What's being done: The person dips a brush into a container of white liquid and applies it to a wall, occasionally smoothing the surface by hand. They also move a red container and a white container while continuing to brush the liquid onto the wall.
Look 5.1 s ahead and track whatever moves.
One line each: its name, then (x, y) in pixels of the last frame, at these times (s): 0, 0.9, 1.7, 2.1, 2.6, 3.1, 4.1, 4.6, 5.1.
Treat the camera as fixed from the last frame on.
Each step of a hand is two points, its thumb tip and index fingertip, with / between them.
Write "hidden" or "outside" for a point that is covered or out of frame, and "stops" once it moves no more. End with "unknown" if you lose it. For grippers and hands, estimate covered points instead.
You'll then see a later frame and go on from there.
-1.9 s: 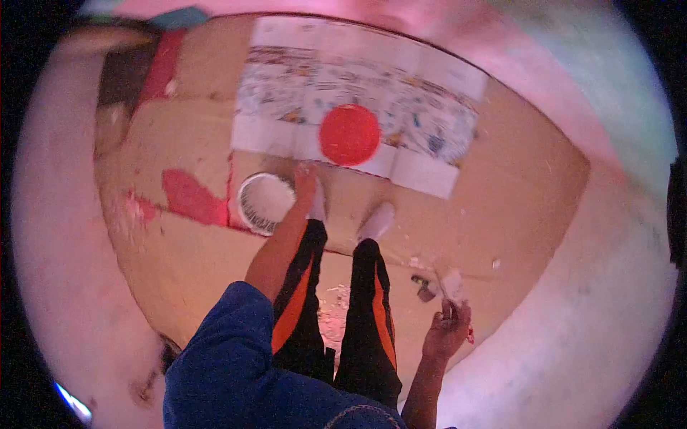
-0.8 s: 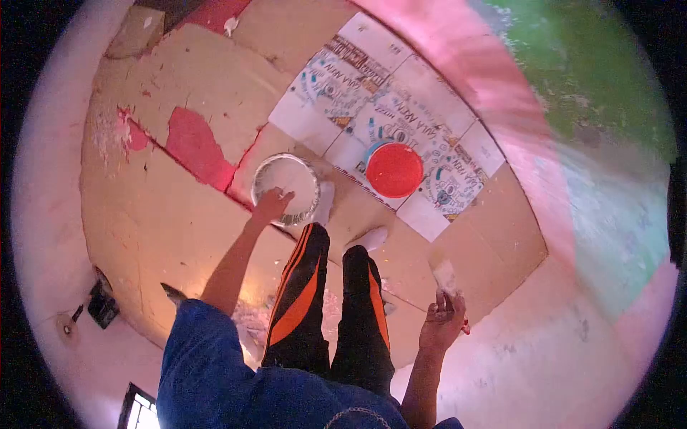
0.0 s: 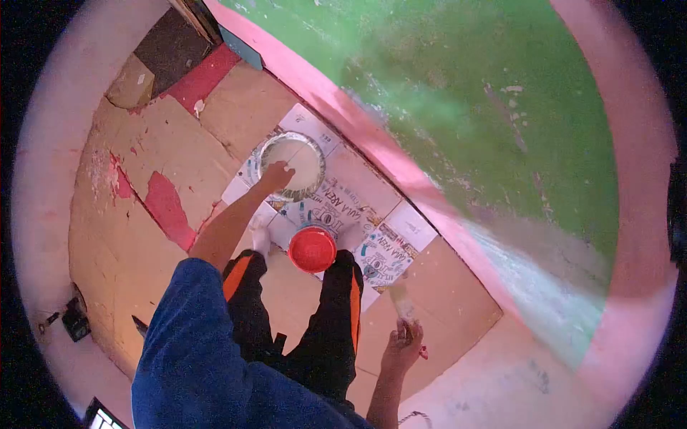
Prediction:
open white paint bucket: (291, 166) (261, 197) (282, 181) (311, 167) stops
red and blue paint can with red lid: (312, 249) (312, 249) (312, 249) (312, 249) (312, 249) (318, 249) (313, 245) (317, 226) (318, 226)
paintbrush with red-tipped handle: (407, 316) (313, 367) (322, 383) (376, 362) (390, 340) (375, 326) (388, 335) (392, 338) (392, 328)
left hand: (295, 173)/(285, 169) (261, 202)/(257, 197) (286, 181)/(282, 173) (318, 168)/(309, 158) (318, 212)/(315, 195) (306, 246)/(306, 231) (316, 235)/(328, 236) (316, 215)/(308, 205) (309, 216)/(305, 225)
right hand: (417, 332)/(415, 322) (312, 381)/(318, 375) (326, 395)/(330, 390) (382, 375)/(383, 370) (399, 353)/(398, 349) (383, 338)/(384, 333) (397, 344)/(396, 340) (401, 348)/(399, 343) (399, 338)/(398, 334)

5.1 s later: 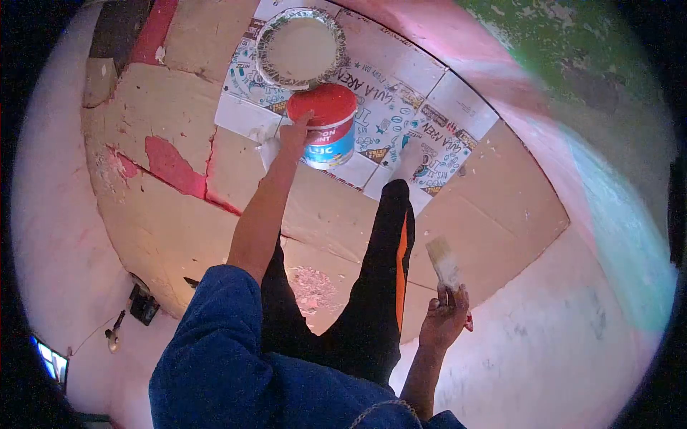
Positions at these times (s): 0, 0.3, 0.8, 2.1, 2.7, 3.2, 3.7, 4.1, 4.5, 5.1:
red and blue paint can with red lid: (324, 123) (342, 133) (340, 157) (338, 145) (320, 142) stops
paintbrush with red-tipped handle: (449, 276) (449, 270) (465, 253) (365, 39) (355, 41) (339, 26) (383, 3) (339, 22) (295, 34) (307, 28)
left hand: (309, 113)/(309, 126) (331, 159)/(326, 157) (319, 161)/(307, 150) (277, 100)/(274, 97) (258, 156)/(258, 149) (248, 140)/(248, 132) (245, 69)/(245, 60) (255, 41)/(272, 40) (248, 28)/(252, 30) (250, 31)/(247, 24)
right hand: (459, 294)/(458, 284) (464, 289)/(460, 279) (478, 272)/(477, 262) (374, 37)/(379, 36) (367, 43)/(372, 38) (348, 33)/(355, 27) (388, 21)/(399, 15) (341, 25)/(345, 24) (297, 38)/(296, 33) (311, 27)/(313, 28)

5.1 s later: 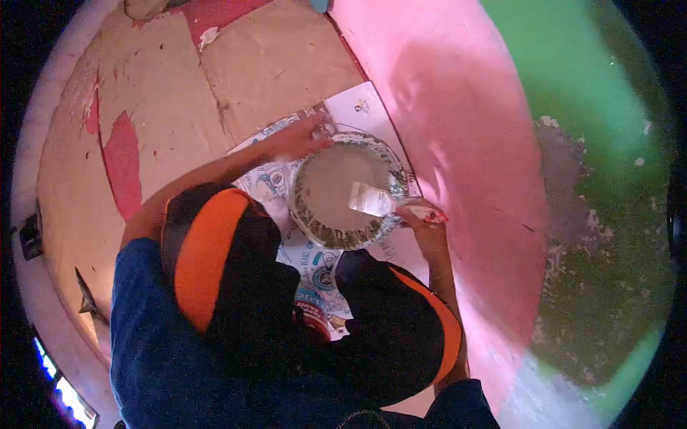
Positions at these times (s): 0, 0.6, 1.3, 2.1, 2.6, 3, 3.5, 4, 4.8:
paintbrush with red-tipped handle: (393, 206) (413, 248) (498, 421) outside hidden outside outside outside hidden
left hand: (331, 145)/(331, 124) (345, 148)/(355, 90) (582, 376)/(606, 379) (562, 385)/(581, 391) (555, 420)/(578, 421) outside unknown
right hand: (400, 210)/(398, 210) (388, 249)/(390, 239) outside/(498, 423) outside unknown

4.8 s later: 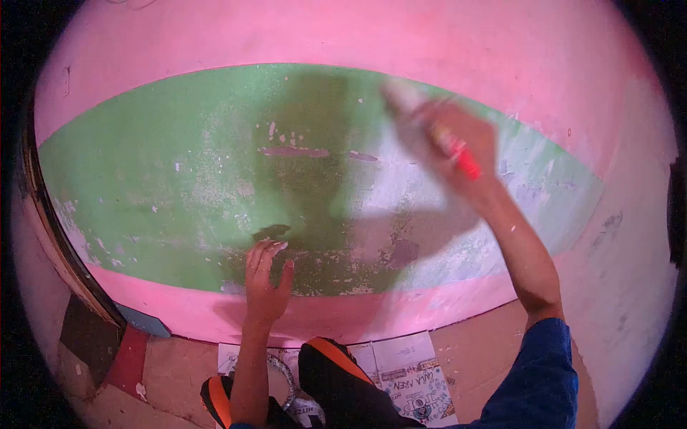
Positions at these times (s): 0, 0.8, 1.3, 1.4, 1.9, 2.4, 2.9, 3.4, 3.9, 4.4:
paintbrush with red-tipped handle: (427, 122) (396, 284) (417, 218) (382, 301) (398, 289) (406, 267) (401, 285) (432, 269) (327, 339) (263, 374)
left hand: (286, 264)/(282, 247) (297, 268)/(295, 251) (293, 269)/(291, 253) (292, 270)/(290, 254) (332, 296)/(331, 275) (312, 292)/(308, 268) (337, 306)/(338, 282) (324, 304)/(324, 281) (238, 364)/(236, 352) (229, 365)/(226, 356)
right hand: (427, 138)/(424, 133) (410, 295)/(400, 289) (421, 244)/(420, 232) (393, 310)/(386, 303) (400, 300)/(402, 296) (402, 283)/(402, 285) (395, 299)/(399, 294) (428, 282)/(430, 279) (329, 343)/(328, 337) (266, 379)/(264, 377)

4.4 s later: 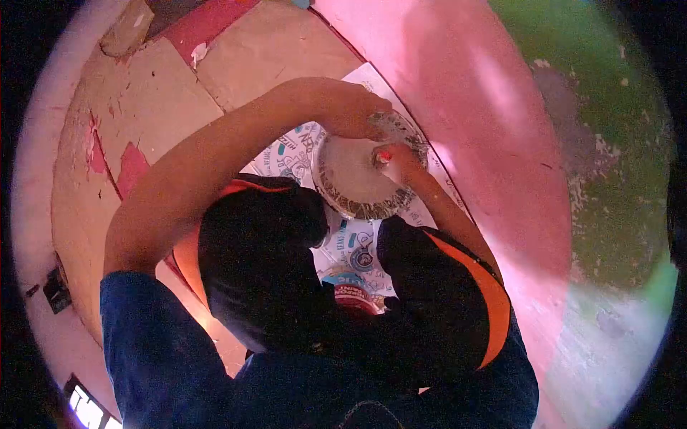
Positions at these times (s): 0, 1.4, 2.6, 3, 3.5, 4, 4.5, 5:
paintbrush with red-tipped handle: (382, 157) (430, 198) (611, 323) hidden hidden hidden hidden hidden
left hand: (383, 141)/(385, 114) (396, 143)/(397, 118) (513, 204)/(525, 162) unknown
right hand: (380, 166)/(380, 160) (468, 140)/(470, 129) (608, 337)/(603, 335) unknown

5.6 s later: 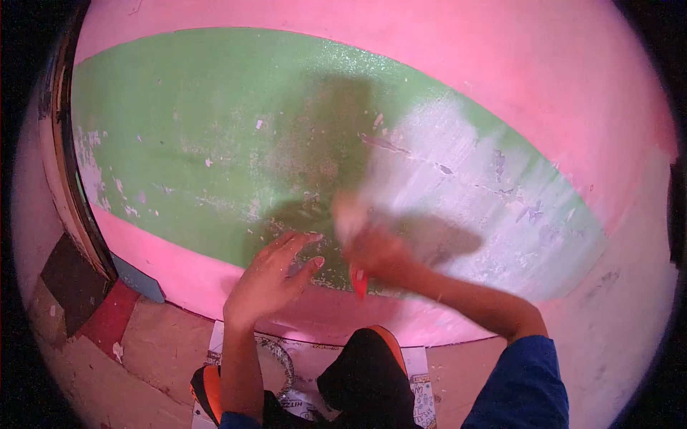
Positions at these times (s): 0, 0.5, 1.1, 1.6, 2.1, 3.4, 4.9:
paintbrush with red-tipped handle: (352, 238) (352, 235) (419, 287) (437, 291) (468, 282) (525, 238) (271, 353)
left hand: (318, 263)/(316, 238) (319, 261)/(317, 237) (371, 283)/(372, 262) (395, 295)/(395, 279) (394, 302)/(397, 283) (388, 302)/(392, 285) (226, 365)/(221, 357)
right hand: (368, 239)/(362, 233) (371, 238)/(368, 229) (427, 279)/(421, 271) (446, 280)/(439, 273) (471, 289)/(470, 282) (521, 244)/(523, 238) (272, 357)/(269, 355)

